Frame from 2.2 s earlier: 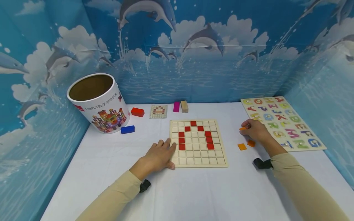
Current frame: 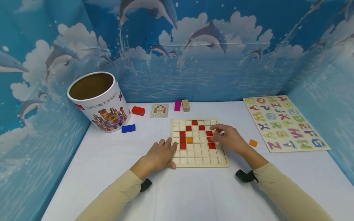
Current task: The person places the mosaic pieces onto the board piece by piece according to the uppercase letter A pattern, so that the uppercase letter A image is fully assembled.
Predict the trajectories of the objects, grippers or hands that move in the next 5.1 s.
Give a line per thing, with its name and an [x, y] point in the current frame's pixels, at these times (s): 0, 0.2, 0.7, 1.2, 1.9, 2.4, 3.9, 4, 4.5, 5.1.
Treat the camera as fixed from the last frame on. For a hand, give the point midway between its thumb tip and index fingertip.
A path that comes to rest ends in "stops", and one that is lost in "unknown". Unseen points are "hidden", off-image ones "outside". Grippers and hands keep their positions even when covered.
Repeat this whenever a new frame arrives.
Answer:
orange square mosaic tile: [253, 143] [253, 143] [253, 143] [256, 140] [241, 128] [204, 132] [197, 140] stops
right hand: [216, 133] [240, 133] [259, 140] [257, 139] [244, 128] [209, 133] [249, 139] [251, 140] [249, 143] [247, 146]

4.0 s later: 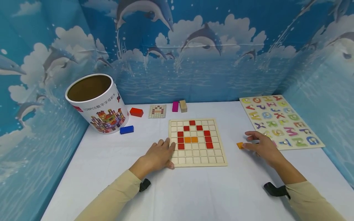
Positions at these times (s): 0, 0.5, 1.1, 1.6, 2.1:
orange square mosaic tile: [241, 145] [240, 145] [240, 145] [228, 130] [205, 136]
right hand: [248, 139] [246, 142] [243, 145] [234, 130] [211, 136]

